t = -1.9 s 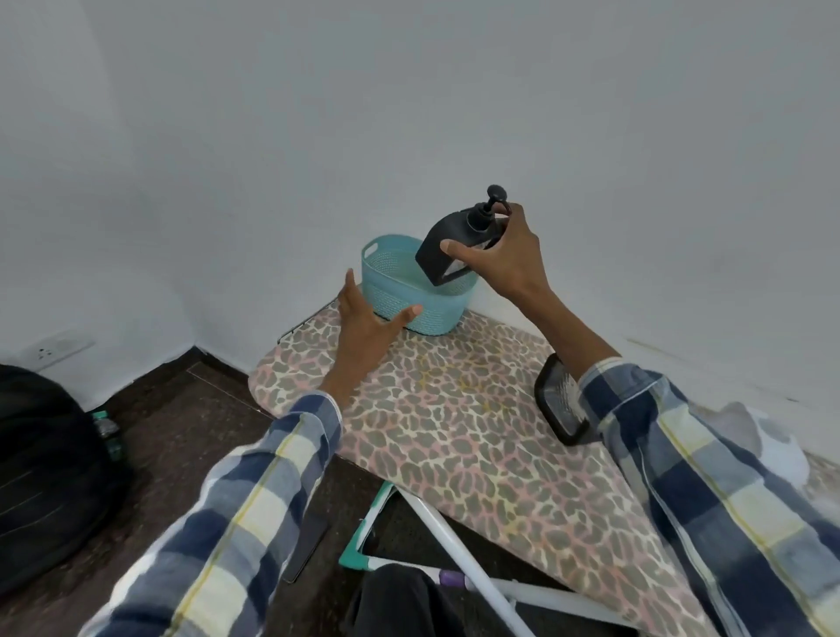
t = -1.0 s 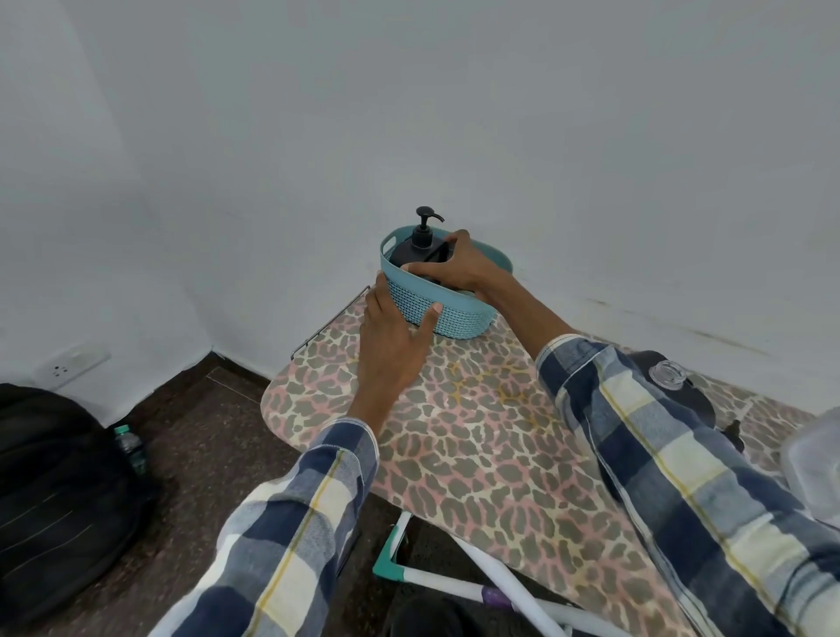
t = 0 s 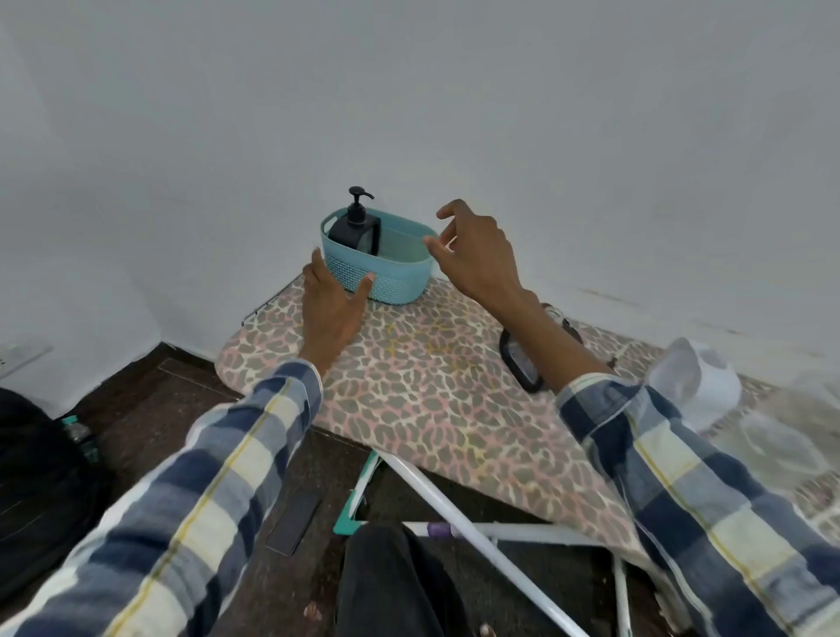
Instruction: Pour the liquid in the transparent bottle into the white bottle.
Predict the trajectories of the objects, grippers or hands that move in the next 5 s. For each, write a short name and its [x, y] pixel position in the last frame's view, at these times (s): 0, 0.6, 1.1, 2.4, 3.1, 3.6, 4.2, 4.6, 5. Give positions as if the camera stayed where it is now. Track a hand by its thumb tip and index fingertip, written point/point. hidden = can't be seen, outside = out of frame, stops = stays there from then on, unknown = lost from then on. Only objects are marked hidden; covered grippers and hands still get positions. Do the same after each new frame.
transparent bottle: [794, 433] [794, 433] [794, 433] [785, 392] [812, 414] [813, 411] [824, 411] stops
white square bottle: [693, 385] [693, 385] [693, 385] [657, 389] [671, 401] stops
left hand: [371, 273]/[317, 252] [577, 339]/[572, 300] [716, 404]/[697, 349] [656, 391]/[654, 344] [683, 396]/[680, 357] [683, 396]/[693, 359] [678, 395]/[676, 354] stops
right hand: [427, 236]/[441, 216] [624, 322]/[622, 309] outside [745, 440]/[815, 387] [803, 470]/[832, 390] [812, 468]/[833, 386] outside outside outside

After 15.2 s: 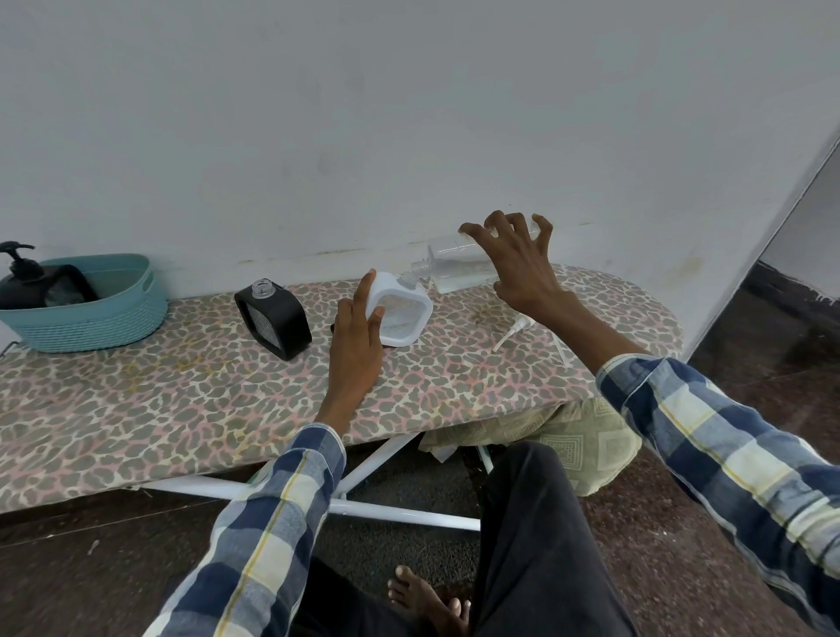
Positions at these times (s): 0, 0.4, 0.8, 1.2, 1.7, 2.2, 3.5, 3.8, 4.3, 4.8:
left hand: [376, 305]/[369, 272] [373, 305]/[364, 275] [369, 304]/[357, 279] [366, 308]/[354, 281] [368, 307]/[353, 285] [374, 304]/[360, 281] [377, 308]/[374, 277] stops
right hand: [522, 284]/[472, 235] [497, 303]/[469, 246] [446, 303]/[484, 256] [435, 295]/[482, 263] [444, 307]/[483, 277] [441, 297]/[481, 265] [495, 304]/[477, 249] [494, 304]/[477, 249] [498, 299]/[475, 245] [503, 297]/[476, 242]

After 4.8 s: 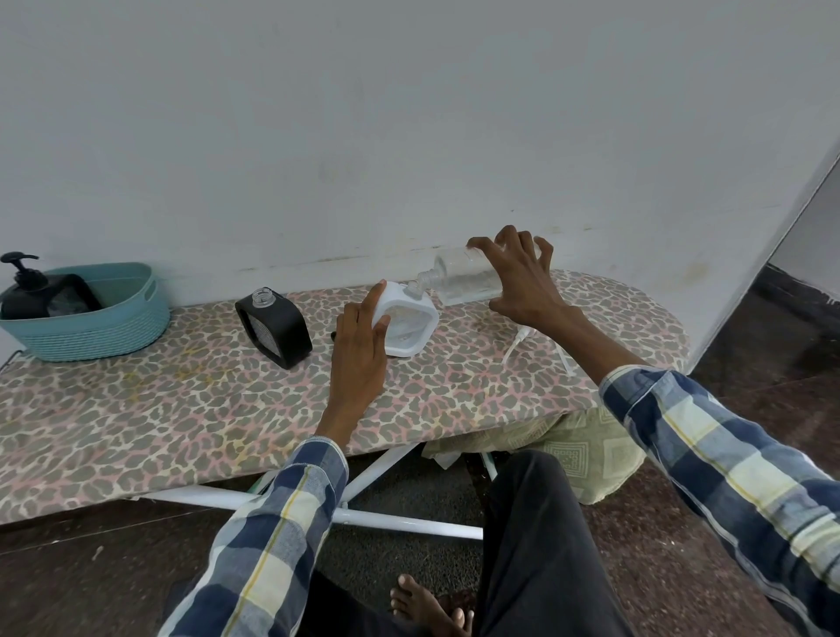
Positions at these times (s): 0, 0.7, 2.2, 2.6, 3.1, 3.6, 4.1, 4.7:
white pump head: [522, 332] [522, 332] [522, 332] [522, 332] [522, 332] [522, 332] [530, 325] [537, 317]
right hand: [504, 304]/[476, 250] [512, 300]/[476, 247] [518, 292]/[474, 242] [519, 290]/[474, 242] [519, 293]/[475, 241] [486, 314]/[473, 256] [459, 300]/[496, 264] [524, 319]/[532, 307]

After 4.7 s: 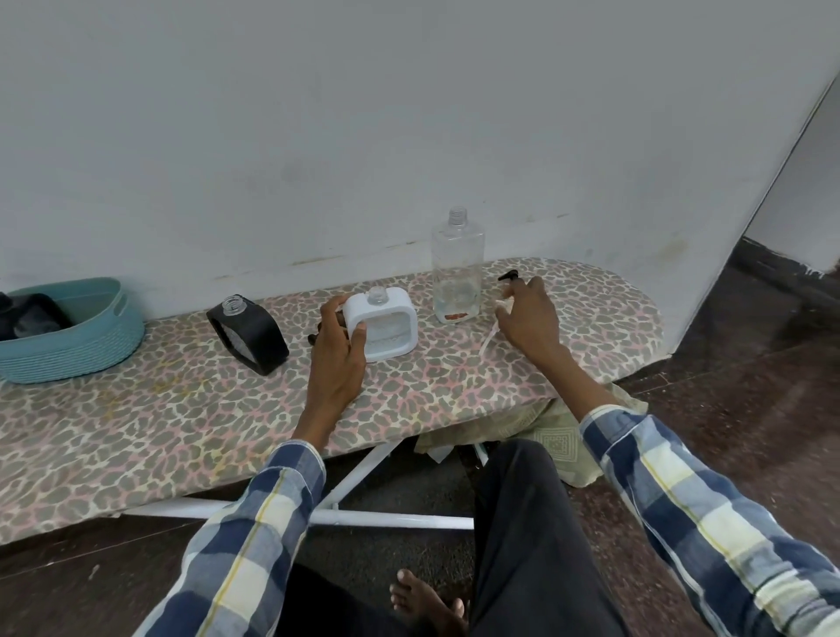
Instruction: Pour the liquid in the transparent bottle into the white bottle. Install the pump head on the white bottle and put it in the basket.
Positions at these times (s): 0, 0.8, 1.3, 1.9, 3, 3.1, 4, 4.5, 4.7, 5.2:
white pump head: [504, 307] [465, 273] [402, 231] [338, 282] [361, 286] [359, 285] [350, 282] [339, 285] [331, 287] [329, 287]
right hand: [500, 309]/[507, 297] [467, 266]/[482, 261] [428, 235]/[445, 225] [374, 296]/[375, 284] [375, 306]/[391, 291] [372, 309]/[383, 285] [373, 295]/[375, 267] [374, 299]/[368, 268] [366, 301]/[377, 267] [373, 301]/[384, 272]

